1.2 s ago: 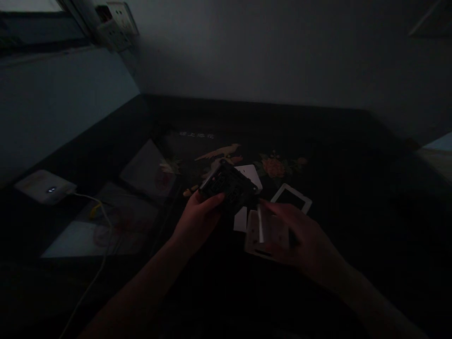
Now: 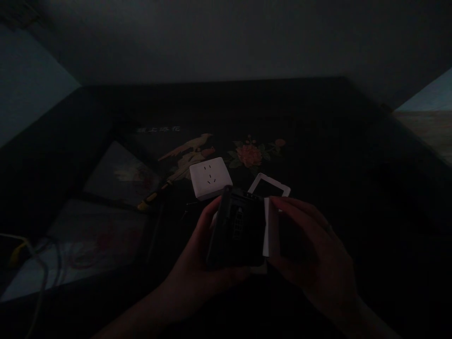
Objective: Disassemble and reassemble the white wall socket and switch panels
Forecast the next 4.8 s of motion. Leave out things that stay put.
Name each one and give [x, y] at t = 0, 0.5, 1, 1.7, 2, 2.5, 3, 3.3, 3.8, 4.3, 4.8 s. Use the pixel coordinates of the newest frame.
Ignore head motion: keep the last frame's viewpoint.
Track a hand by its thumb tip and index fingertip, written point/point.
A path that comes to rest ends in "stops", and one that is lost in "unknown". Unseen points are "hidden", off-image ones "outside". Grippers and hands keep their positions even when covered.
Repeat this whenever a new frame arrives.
black switch module: [237, 229] [238, 238] [238, 239] [237, 237] [229, 229] [224, 234] [239, 252] [239, 251] [241, 239] [243, 242] [256, 237]
white switch rocker: [270, 227] [263, 228] [258, 233] [258, 231] [249, 225] [239, 235] [257, 254] [255, 255] [256, 247] [257, 249] [270, 237]
left hand: [250, 272]/[228, 197] [260, 275]/[227, 204] [263, 278]/[231, 204] [259, 270]/[229, 201] [247, 248]/[223, 202] [238, 234]/[214, 211] [254, 259]/[247, 234] [255, 257]/[248, 235] [244, 247]/[239, 212] [246, 249]/[243, 217] [222, 227]/[230, 199]
right hand: [267, 247]/[270, 202] [270, 253]/[261, 208] [261, 257]/[258, 210] [256, 248]/[253, 208] [250, 242]/[246, 207] [249, 265]/[238, 229] [251, 252]/[249, 225] [250, 244]/[247, 231] [247, 243]/[249, 219] [249, 243]/[251, 223] [262, 231]/[268, 212]

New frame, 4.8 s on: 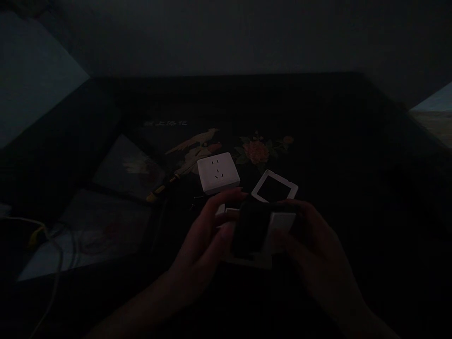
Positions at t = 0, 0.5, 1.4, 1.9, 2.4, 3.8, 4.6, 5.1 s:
black switch module: [264, 232] [269, 216] [270, 215] [270, 216] [270, 215] [266, 220] [249, 229] [246, 234]
white switch rocker: [279, 233] [281, 218] [282, 219] [281, 219] [279, 218] [281, 224] [262, 235] [260, 238]
white switch rocker: [220, 212] [220, 212] [214, 224] [211, 231] [208, 217] [214, 212] [221, 219] [230, 236]
left hand: [233, 220]/[241, 194] [213, 215]/[224, 209] [205, 241]/[218, 208] [205, 235]/[214, 220] [199, 210]/[206, 205] [213, 215]/[210, 205] [222, 231]/[217, 196] [232, 257]/[227, 213]
right hand: [270, 227]/[277, 208] [279, 210]/[278, 195] [278, 209]/[279, 196] [277, 211]/[278, 197] [277, 214]/[280, 196] [262, 236]/[272, 203] [259, 231]/[257, 213] [257, 236]/[251, 214]

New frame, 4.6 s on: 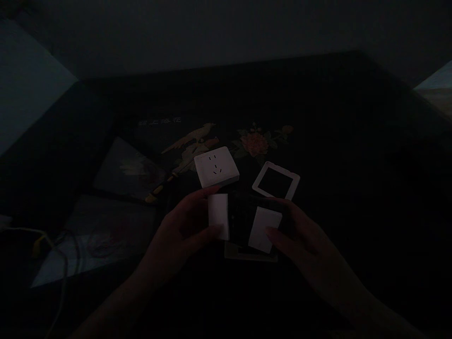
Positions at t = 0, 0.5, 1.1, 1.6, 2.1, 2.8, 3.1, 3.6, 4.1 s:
black switch module: [251, 223] [248, 229] [245, 234] [246, 234] [245, 234] [242, 239] [242, 241] stops
white switch rocker: [265, 229] [263, 232] [258, 237] [259, 236] [258, 236] [254, 245] stops
white switch rocker: [218, 217] [230, 234] [235, 235] [235, 234] [235, 234] [230, 242] stops
left hand: [223, 227]/[216, 192] [235, 253]/[227, 209] [236, 251]/[238, 208] [242, 260]/[240, 208] [238, 263]/[234, 201] [232, 238]/[230, 213] [234, 240]/[231, 215] [230, 237]/[230, 222] [229, 239]/[226, 221]
right hand: [262, 225]/[258, 207] [259, 230]/[252, 208] [253, 235]/[246, 216] [255, 233]/[247, 213] [254, 232]/[248, 212] [250, 244]/[241, 216] [250, 250]/[240, 218] stops

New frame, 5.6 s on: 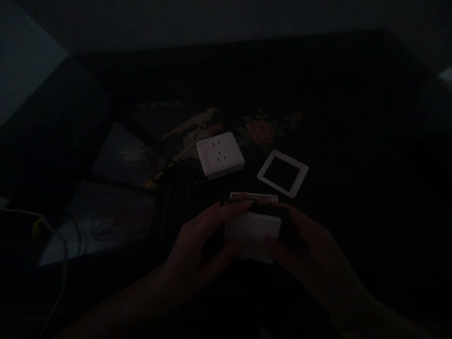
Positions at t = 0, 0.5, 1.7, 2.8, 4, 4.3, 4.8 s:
black switch module: [251, 232] [248, 231] [249, 230] [244, 241] [253, 232] [250, 242] [249, 240]
white switch rocker: [265, 237] [262, 239] [265, 243] [260, 249] hidden hidden hidden
white switch rocker: [238, 234] [235, 234] [235, 240] [231, 257] [261, 245] [269, 251] [270, 247]
left hand: [241, 239]/[250, 206] [239, 235]/[247, 212] [243, 238]/[243, 214] [240, 231]/[245, 202] [252, 260]/[254, 186] [265, 282]/[266, 196] [265, 273]/[260, 195]
right hand: [256, 236]/[246, 203] [254, 242]/[244, 209] [255, 246]/[246, 220] [255, 254]/[258, 209] [266, 256]/[244, 234] [281, 258]/[254, 227] [278, 253]/[257, 218]

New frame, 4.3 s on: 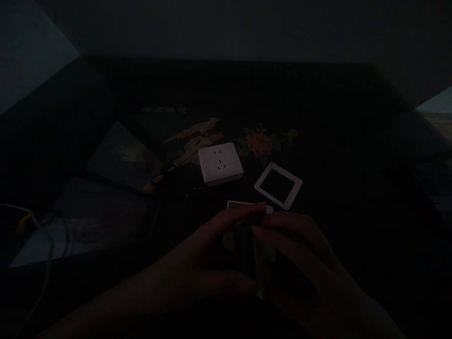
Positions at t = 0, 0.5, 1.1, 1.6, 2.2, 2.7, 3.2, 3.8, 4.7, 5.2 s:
black switch module: [246, 250] [245, 248] [245, 249] [239, 246] [242, 243] [233, 245] [244, 257] [245, 260] [250, 231] [244, 237]
white switch rocker: hidden hidden hidden hidden hidden hidden hidden hidden [261, 220] [257, 236]
white switch rocker: [263, 260] [264, 255] [260, 256] [256, 254] [256, 247] [241, 243] [247, 252] [245, 252] [242, 241] [231, 240]
left hand: [258, 289]/[263, 206] [259, 280]/[257, 205] [264, 296]/[253, 206] [260, 297]/[248, 208] [259, 283]/[249, 204] [250, 261]/[244, 209] [266, 290]/[255, 216] [265, 291]/[257, 217] [249, 242]/[242, 191] [244, 224]/[236, 209]
right hand: [273, 268]/[250, 235] [271, 262]/[254, 227] [261, 267]/[255, 219] [257, 268]/[254, 220] [262, 258]/[245, 229] [238, 296]/[235, 225] [260, 266]/[236, 239] [260, 264]/[234, 241] [266, 235]/[272, 188] [265, 244]/[264, 198]

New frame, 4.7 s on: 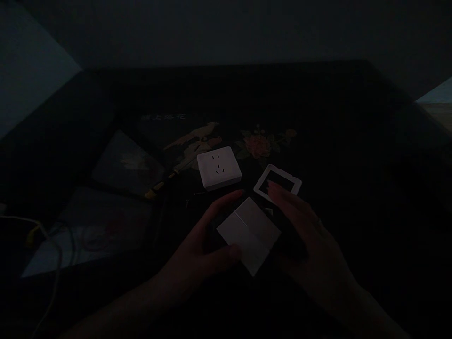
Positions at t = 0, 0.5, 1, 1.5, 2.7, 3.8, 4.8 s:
black switch module: [248, 235] [243, 241] [247, 240] [192, 199] [160, 221] [161, 216] hidden
white switch rocker: [258, 224] [256, 240] [260, 242] [202, 197] [169, 220] [170, 213] hidden
white switch rocker: [240, 246] [230, 245] [237, 245] [179, 204] [150, 224] [155, 219] hidden
white mounting box: [247, 236] [247, 236] [247, 236] [247, 236] [248, 234] [148, 161] [143, 161]
white square frame: [278, 186] [278, 186] [278, 186] [278, 186] [278, 186] [278, 186] [268, 202]
left hand: [247, 247]/[240, 195] [242, 229]/[235, 214] [258, 264]/[240, 211] [200, 216]/[185, 178] [164, 229]/[154, 198] [156, 220]/[156, 199] [189, 191]/[196, 188]
right hand: [265, 238]/[268, 192] [264, 248]/[261, 201] [268, 239]/[257, 216] [294, 210]/[280, 199] [265, 260]/[248, 218] [153, 166]/[151, 153] [270, 215]/[265, 185]

